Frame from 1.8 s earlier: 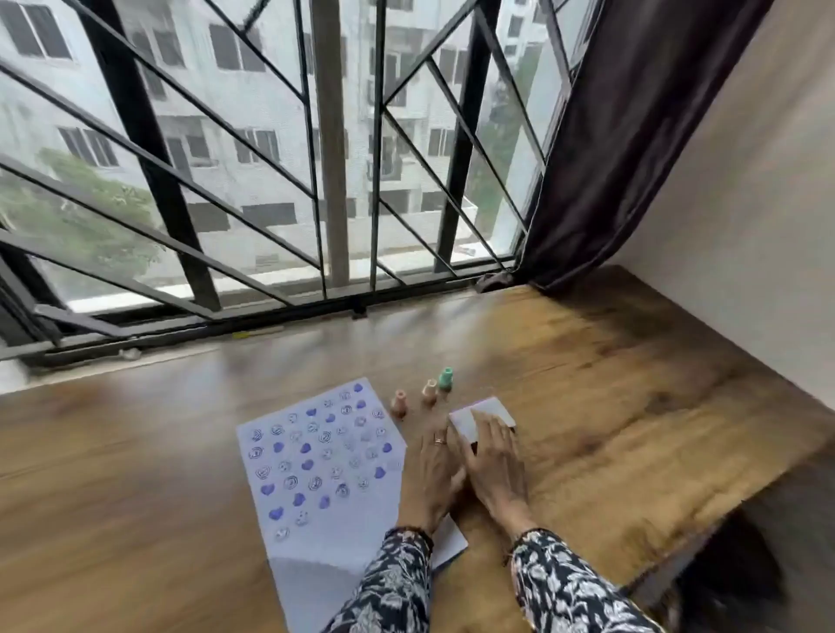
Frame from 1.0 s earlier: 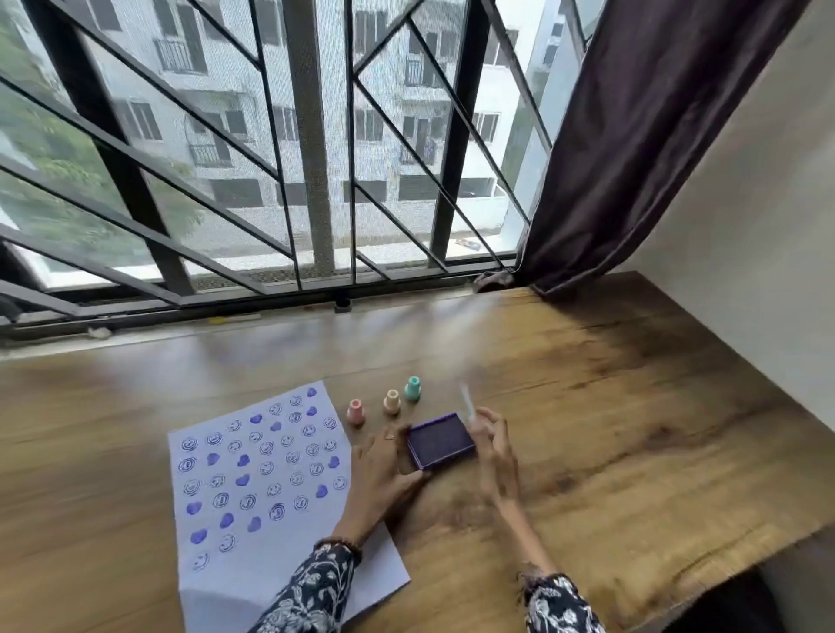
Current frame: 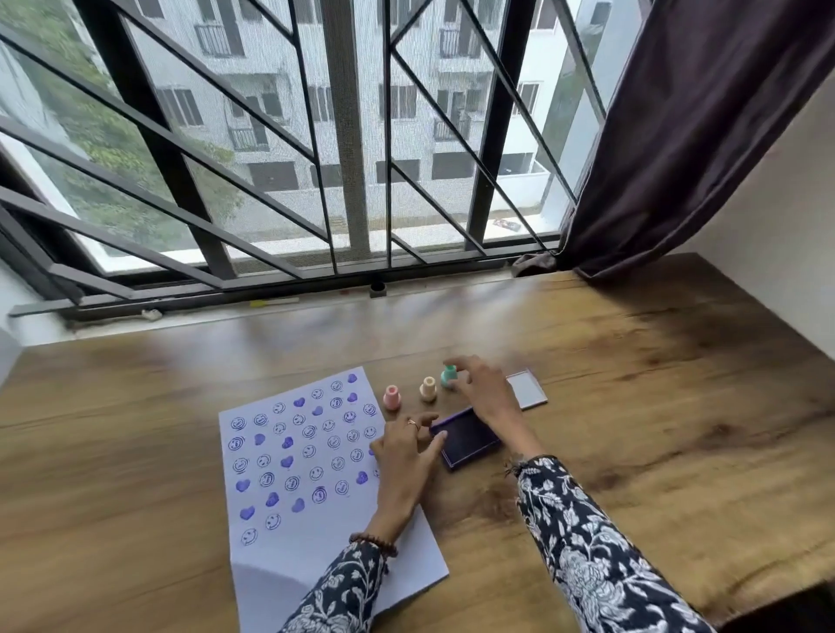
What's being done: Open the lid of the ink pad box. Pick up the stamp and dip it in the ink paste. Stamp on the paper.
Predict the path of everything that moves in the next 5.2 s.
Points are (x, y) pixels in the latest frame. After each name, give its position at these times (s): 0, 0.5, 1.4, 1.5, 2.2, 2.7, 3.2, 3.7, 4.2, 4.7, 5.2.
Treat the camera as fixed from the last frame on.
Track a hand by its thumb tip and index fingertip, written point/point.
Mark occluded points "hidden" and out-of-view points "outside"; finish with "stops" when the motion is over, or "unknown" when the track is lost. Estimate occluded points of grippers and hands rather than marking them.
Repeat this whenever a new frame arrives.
teal stamp: (449, 376) (460, 408) (473, 427) (474, 430) (452, 434) (450, 434) (287, 547) (252, 563) (249, 560) (323, 488) (431, 441)
teal stamp cap with yellow sticker: hidden (449, 412) (417, 443) stops
left hand: (444, 429)/(438, 416) (448, 422)/(449, 406) (423, 440)/(416, 432) (426, 448)/(416, 418) (456, 463)/(428, 417) (423, 476)/(405, 425) (223, 560)/(236, 509) (235, 563)/(244, 513) (231, 563)/(240, 515) (211, 548)/(238, 512) (385, 459)/(388, 441)
right hand: (452, 379)/(444, 362) (468, 408)/(459, 393) (482, 430)/(474, 416) (479, 432)/(477, 421) (457, 430)/(453, 420) (449, 437)/(452, 428) (280, 553)/(282, 542) (241, 578)/(244, 557) (248, 555)/(247, 548) (328, 485)/(316, 483) (434, 438)/(429, 432)

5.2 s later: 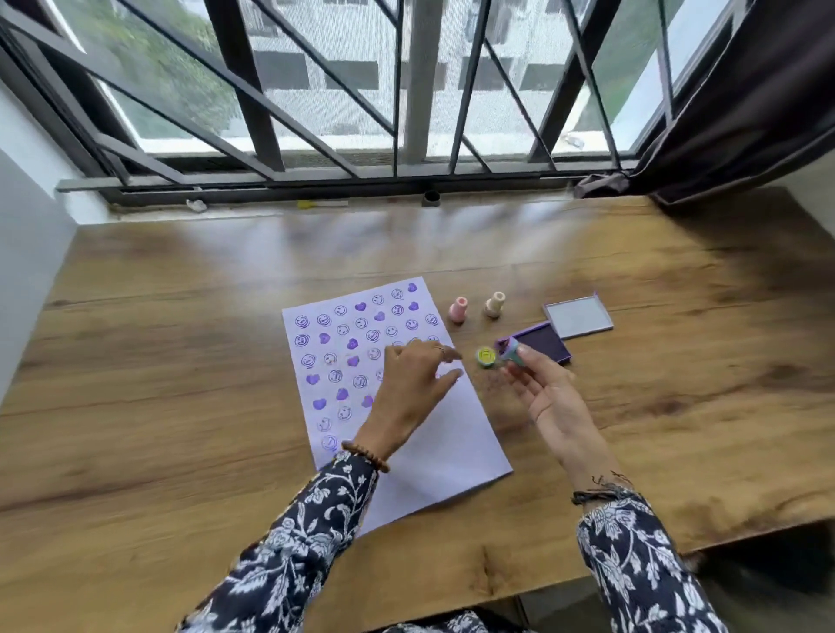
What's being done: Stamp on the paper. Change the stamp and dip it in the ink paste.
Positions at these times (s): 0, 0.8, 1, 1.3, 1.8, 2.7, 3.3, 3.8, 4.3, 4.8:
teal stamp: (513, 352) (520, 331) (525, 327) (518, 327) (526, 293) stops
cream stamp: (494, 304) (494, 304) (494, 304) (494, 304) (494, 304) (517, 330) (532, 344) (519, 350) (520, 347) (386, 431)
teal stamp cap with yellow sticker: (485, 356) (507, 329) (516, 326) (515, 328) hidden hidden hidden hidden hidden hidden
stamp cap with red heart sticker: hidden hidden hidden hidden hidden (514, 327) (474, 362) (472, 362) stops
left hand: (460, 366)/(462, 349) (509, 330)/(518, 323) (517, 331)/(522, 319) (520, 336)/(516, 317) (476, 344)/(483, 325) (525, 332)/(520, 318) (502, 375)/(480, 330) (523, 375)/(495, 334) (521, 381)/(492, 332) (337, 444)/(310, 382)
right hand: (516, 349)/(513, 343) (531, 331)/(534, 312) (536, 323)/(539, 308) (529, 319)/(527, 311) (512, 284)/(512, 265) (528, 325)/(517, 320) (534, 340)/(535, 335) (522, 342)/(524, 344) (521, 344)/(523, 343) (376, 428)/(377, 424)

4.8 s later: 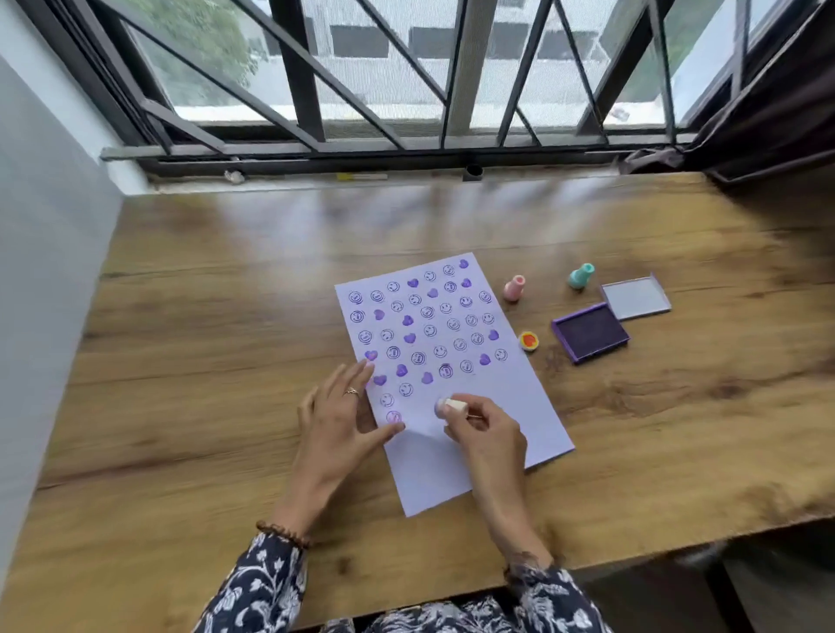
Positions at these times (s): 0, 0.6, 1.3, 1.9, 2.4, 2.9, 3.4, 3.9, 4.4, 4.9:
cream stamp: (451, 409) (411, 405) (449, 385) (584, 350) (584, 328) (587, 313) (556, 276) stops
pink stamp: (514, 287) (514, 287) (514, 287) (514, 287) (514, 287) (514, 287) (514, 287) (515, 290) (545, 286) (585, 299)
stamp cap with red heart sticker: (528, 341) (528, 341) (528, 341) (529, 344) (560, 319) (573, 313) hidden hidden hidden hidden
pink stamp cap with yellow smiley: hidden hidden hidden hidden hidden hidden hidden hidden (543, 286) (561, 301)
left hand: (401, 421)/(372, 358) (402, 432)/(363, 359) (403, 434)/(366, 359) (533, 346)/(531, 329) (567, 326)/(577, 319) (586, 316)/(585, 308) (531, 299)/(516, 284) (515, 302)/(492, 277) (543, 294)/(536, 276) (561, 312)/(559, 297)
right hand: (444, 405)/(445, 402) (408, 393)/(412, 392) (436, 382)/(436, 386) (592, 349)/(587, 349) (589, 329)/(585, 318) (593, 311)/(592, 301) (568, 270)/(563, 266) (521, 286)/(508, 267) (559, 284)/(548, 273) (601, 288)/(593, 291)

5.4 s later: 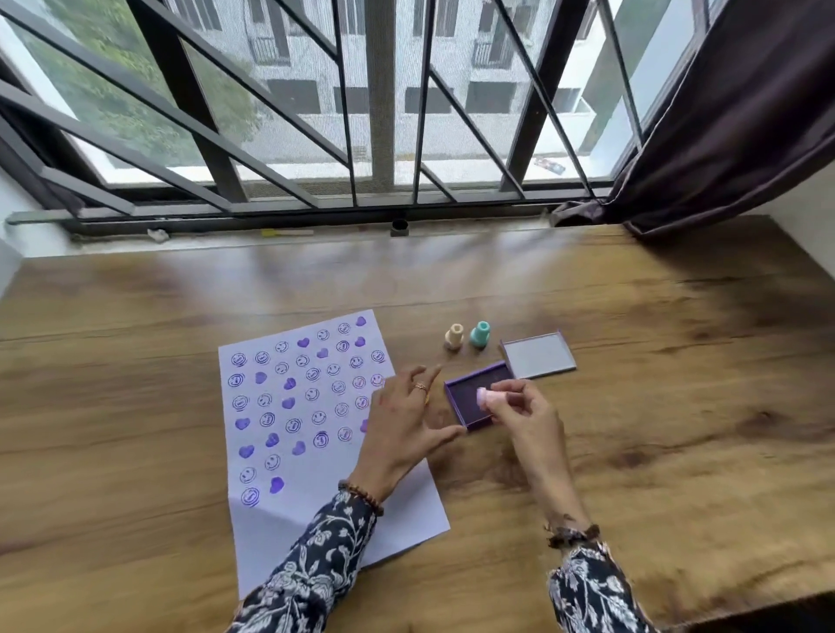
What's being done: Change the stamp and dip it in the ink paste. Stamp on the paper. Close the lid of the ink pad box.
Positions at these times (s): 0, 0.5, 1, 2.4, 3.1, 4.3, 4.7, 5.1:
pink stamp: (491, 398) (473, 408) (479, 404) (308, 471) (390, 436) (449, 374) (437, 366) (422, 343)
pink stamp cap with yellow smiley: hidden hidden hidden (412, 398) (412, 398) (436, 376) (425, 368) hidden
left hand: (463, 426)/(438, 363) (468, 426)/(448, 373) (471, 431)/(443, 362) (265, 524)/(220, 437) (269, 516)/(230, 435) (434, 382)/(444, 370) (426, 375)/(431, 360) (422, 340)/(410, 339)
right hand: (485, 392)/(489, 392) (471, 399)/(474, 402) (475, 398)/(476, 397) (293, 457)/(298, 457) (385, 441)/(377, 438) (451, 377)/(456, 361) (432, 365)/(436, 356) (422, 337)/(411, 326)

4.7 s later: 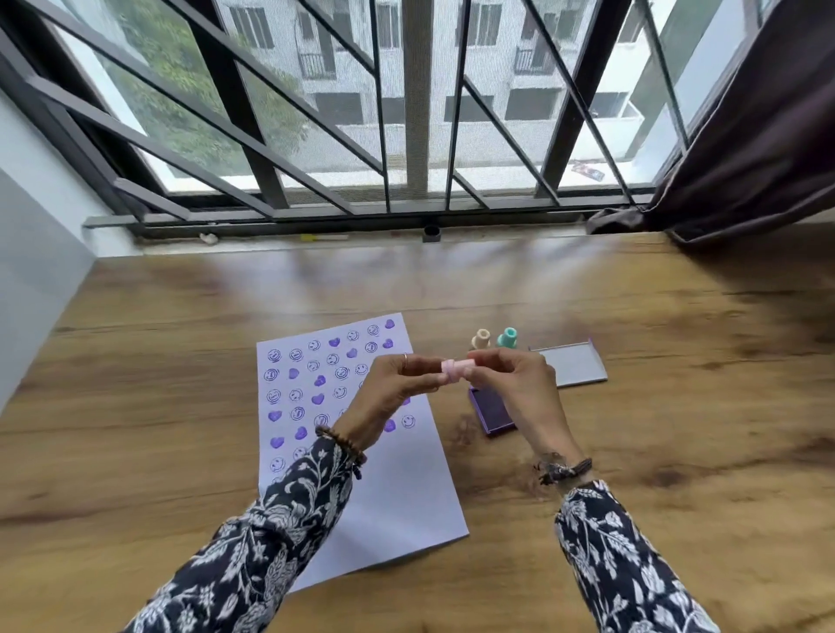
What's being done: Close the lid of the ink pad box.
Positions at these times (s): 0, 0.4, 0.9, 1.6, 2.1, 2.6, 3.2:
white ink pad lid: (571, 364) (571, 364) (563, 364) (566, 345) (514, 400) (505, 407) (502, 397)
pink stamp: (461, 369) (447, 346) stops
left hand: (449, 378)/(454, 363) (447, 343)/(436, 342) (459, 410)/(451, 378) (493, 435)/(467, 381) (490, 432)/(463, 384) (482, 429)/(462, 384) (486, 442)/(463, 377)
right hand: (454, 367)/(458, 359) (447, 341)/(437, 330) (570, 363)/(566, 365) (582, 367)/(588, 372) (495, 428)/(502, 410) (478, 421)/(518, 387) (469, 410)/(516, 381)

